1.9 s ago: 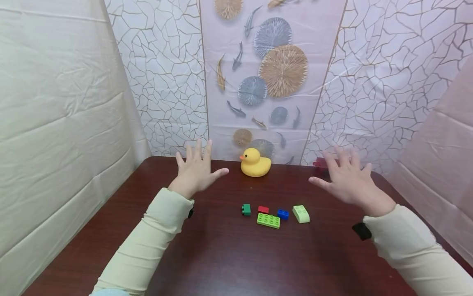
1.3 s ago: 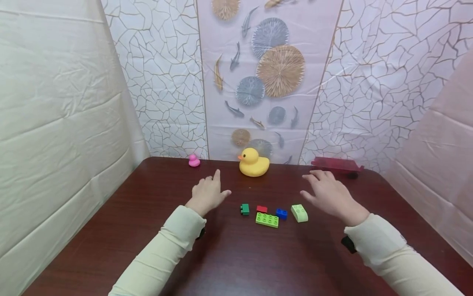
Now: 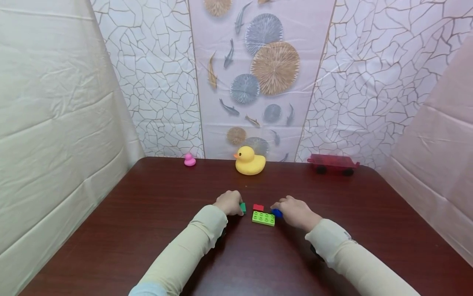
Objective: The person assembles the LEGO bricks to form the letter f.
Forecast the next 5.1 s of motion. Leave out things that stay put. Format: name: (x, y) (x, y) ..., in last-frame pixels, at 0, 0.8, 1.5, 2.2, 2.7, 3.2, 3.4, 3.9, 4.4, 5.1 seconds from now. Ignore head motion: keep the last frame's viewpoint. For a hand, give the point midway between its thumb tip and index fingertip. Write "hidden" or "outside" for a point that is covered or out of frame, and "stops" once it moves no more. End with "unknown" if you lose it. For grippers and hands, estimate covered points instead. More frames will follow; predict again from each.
dark green brick: (243, 209) (244, 216) (243, 217) (241, 219) (242, 222) hidden hidden hidden (242, 221) (243, 222)
blue brick: (277, 213) (277, 216) (260, 210) (244, 213) stops
left hand: (247, 209) (248, 218) stops
right hand: (281, 213) (280, 218) (263, 212) (248, 213) (247, 214) (248, 215) (247, 214) (247, 214) (265, 216) (267, 215)

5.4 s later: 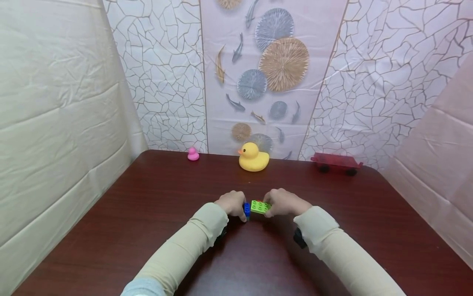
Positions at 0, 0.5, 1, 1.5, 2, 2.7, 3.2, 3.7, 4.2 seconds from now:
right hand: (269, 209) (263, 208) (260, 208) (259, 208) (257, 206) (265, 206) (270, 212) (271, 215) (273, 209)

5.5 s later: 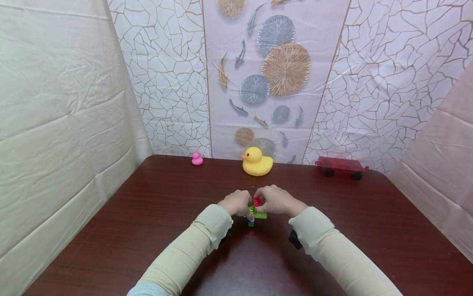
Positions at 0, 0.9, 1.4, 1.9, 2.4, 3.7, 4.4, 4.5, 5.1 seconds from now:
right hand: (259, 205) (256, 208) (257, 208) (257, 208) (257, 208) (260, 209) (303, 205) (305, 206) (303, 210)

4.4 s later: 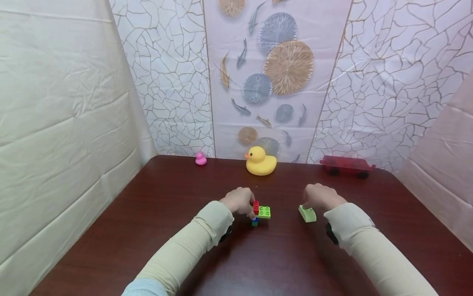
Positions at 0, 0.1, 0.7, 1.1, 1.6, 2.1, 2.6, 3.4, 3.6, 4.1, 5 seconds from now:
pale green curved brick: (307, 214) (307, 214) (304, 213) (291, 201) (274, 201) (264, 201) (259, 201) (256, 202) (255, 202) (257, 202) (262, 200)
right hand: (307, 205) (308, 206) (307, 210) (296, 203) (277, 202) (267, 202) (262, 205) (262, 208) (263, 208) (262, 207) (271, 208)

